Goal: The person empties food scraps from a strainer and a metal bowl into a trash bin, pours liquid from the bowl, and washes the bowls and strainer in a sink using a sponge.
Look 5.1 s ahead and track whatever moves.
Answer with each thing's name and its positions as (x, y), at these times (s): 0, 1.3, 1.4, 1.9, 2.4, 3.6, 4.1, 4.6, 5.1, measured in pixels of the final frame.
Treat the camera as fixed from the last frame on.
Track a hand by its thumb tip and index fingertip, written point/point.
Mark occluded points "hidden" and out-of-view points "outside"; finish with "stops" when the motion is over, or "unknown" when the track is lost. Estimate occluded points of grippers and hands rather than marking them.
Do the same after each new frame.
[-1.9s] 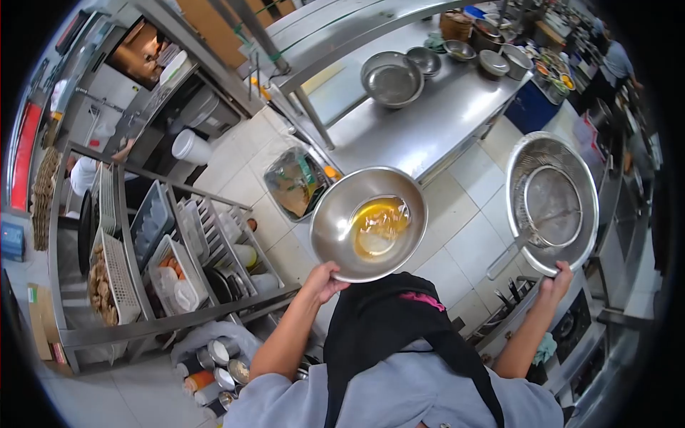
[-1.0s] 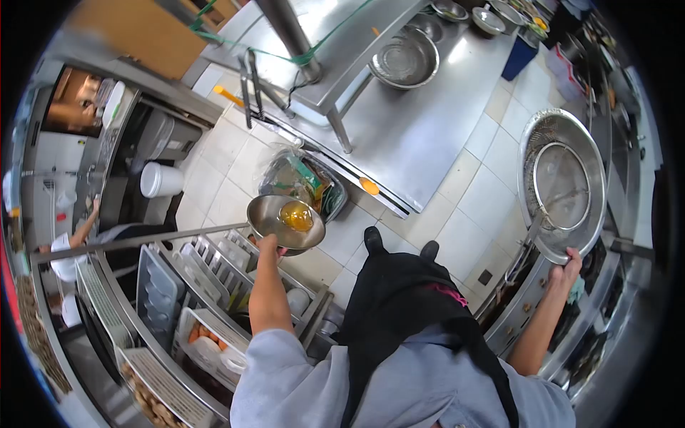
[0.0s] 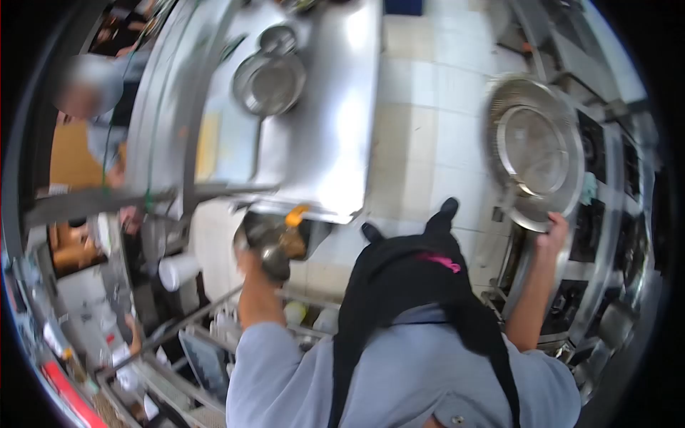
steel mixing bowl: (262, 246) outside outside outside outside stops
large perforated steel colander: (533, 152) (591, 43) (594, 42) (578, 20) (571, 17) (576, 11) (556, 2) (562, 3) (563, 4)
wire mesh strainer with handle: (532, 150) (591, 51) (595, 49) (579, 32) (561, 18) outside hidden hidden hidden
blue sponge: hidden outside outside outside outside outside hidden (578, 16) (580, 12)
left hand: (258, 252)/(250, 245) (464, 13)/(462, 12) outside outside outside outside outside (576, 18)/(578, 18) (580, 14)/(581, 16)
right hand: (550, 211)/(552, 210) (606, 73)/(611, 80) (608, 68)/(613, 76) (591, 40)/(595, 47) (581, 27)/(582, 29) unknown

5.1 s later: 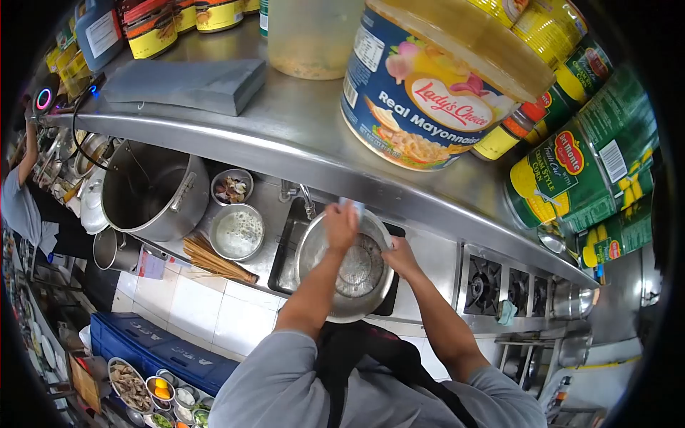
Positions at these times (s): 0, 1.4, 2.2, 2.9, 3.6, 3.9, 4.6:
large perforated steel colander: (347, 264) (357, 256) (341, 264) (355, 262) (365, 265) (350, 256) (349, 255)
blue sponge: (351, 209) (239, 225) (357, 233) hidden hidden (353, 215) (336, 218)
left hand: (355, 212)/(350, 203) (249, 229)/(238, 218) (364, 238)/(363, 230) (354, 220)/(351, 207) (352, 206)/(350, 197) (371, 217)/(365, 207) (343, 218)/(334, 212)
right hand: (386, 252)/(381, 246) (399, 260)/(396, 249) (383, 264)/(380, 253) (396, 255)/(391, 242) (390, 239)/(389, 218) (390, 237)/(386, 225) (387, 255)/(383, 237)

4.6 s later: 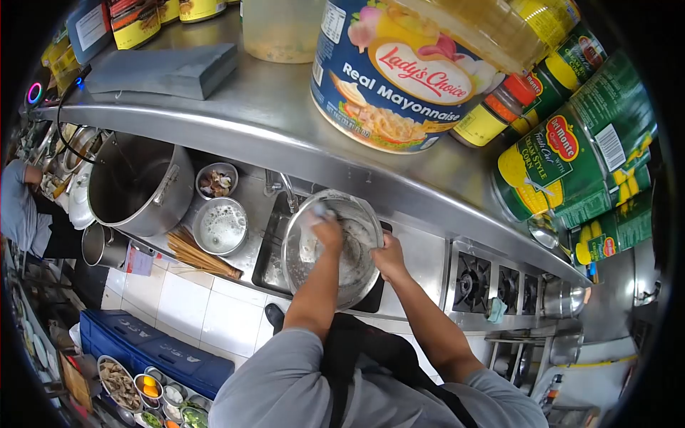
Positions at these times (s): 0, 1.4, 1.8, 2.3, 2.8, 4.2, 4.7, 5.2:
large perforated steel colander: (333, 250) (321, 243) (339, 241) (335, 253) (331, 228) hidden hidden hidden
blue sponge: (320, 212) (358, 242) (365, 247) (353, 220) (356, 260) hidden hidden hidden
left hand: (328, 212)/(319, 207) (363, 248)/(356, 233) (364, 256)/(368, 246) (349, 233)/(357, 222) (354, 266)/(355, 257) unknown

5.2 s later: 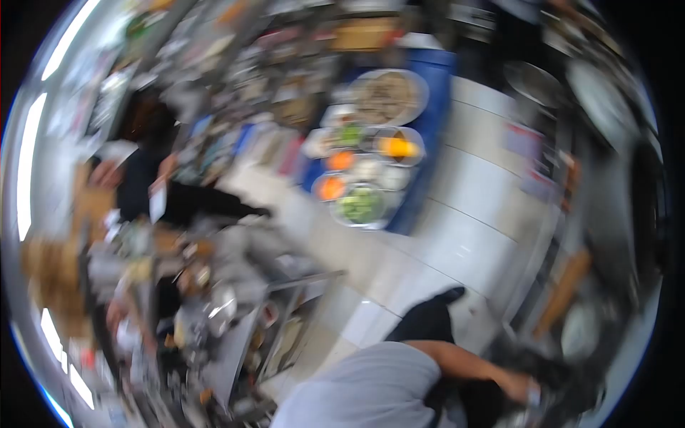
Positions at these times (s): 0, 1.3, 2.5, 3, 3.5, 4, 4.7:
large perforated steel colander: hidden (517, 425) (519, 427) outside outside outside outside
blue sponge: hidden (583, 371) (495, 408) (546, 421) outside outside (545, 408)

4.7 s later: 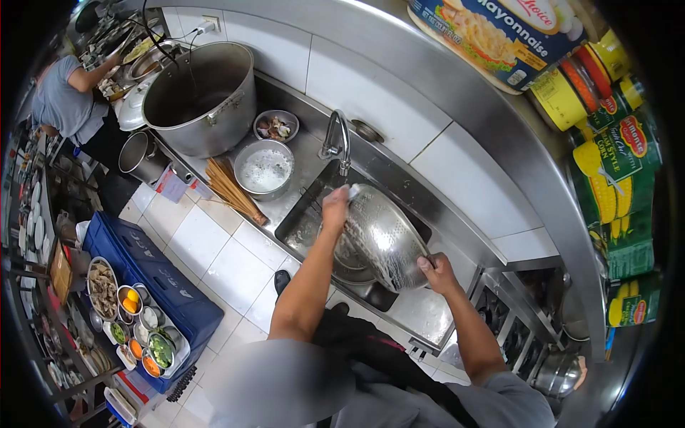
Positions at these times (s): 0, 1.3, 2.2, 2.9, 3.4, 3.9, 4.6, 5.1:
large perforated steel colander: (385, 238) (370, 239) (399, 236) (377, 242) (397, 251) (398, 264) (387, 250) (401, 236)
blue sponge: (352, 193) (348, 202) (343, 204) (449, 235) (389, 175) (439, 213) (417, 227) (392, 188)
left hand: (346, 193)/(350, 194) (365, 206)/(352, 202) (355, 202)/(342, 197) (433, 237)/(446, 218) (403, 176)/(391, 167) (437, 209)/(432, 197) (406, 241)/(418, 228) (388, 213)/(403, 207)
right hand: (421, 258)/(431, 272) (383, 260)/(390, 271) (442, 249)/(440, 237) (437, 259)/(437, 243) (449, 254)/(449, 242) (443, 242)/(442, 237) (438, 259)/(437, 250) (442, 261)/(441, 246)

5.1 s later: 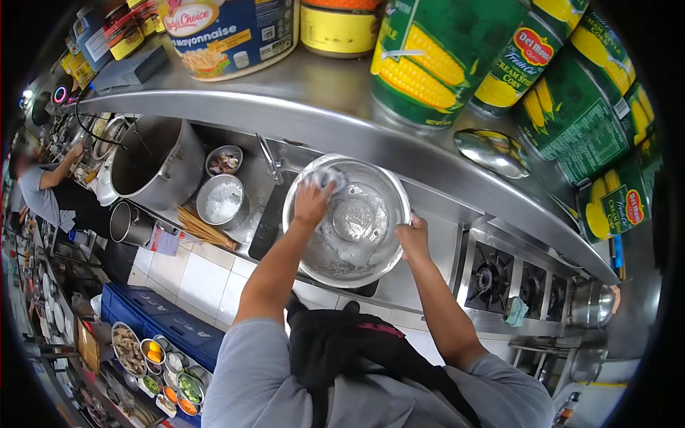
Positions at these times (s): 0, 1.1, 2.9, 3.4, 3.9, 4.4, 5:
large perforated steel colander: (347, 220) (350, 218) (264, 235) (237, 223) (245, 206) (271, 206) (303, 235)
wire mesh strainer with handle: hidden hidden (334, 236) (327, 235) (328, 238) (333, 232) (344, 248)
blue sponge: (330, 180) (375, 246) (300, 241) hidden hidden hidden hidden
left hand: (335, 204)/(346, 193) (380, 256)/(374, 243) (284, 245)/(287, 238) (256, 248)/(263, 244) (269, 250)/(274, 248) (275, 242)/(273, 242) (294, 247)/(301, 240)
right hand: (396, 230)/(391, 217) (394, 231)/(393, 216) (336, 267)/(333, 262) (300, 247)/(300, 239) (296, 247)/(298, 239) (305, 251)/(307, 252) (355, 276)/(356, 281)

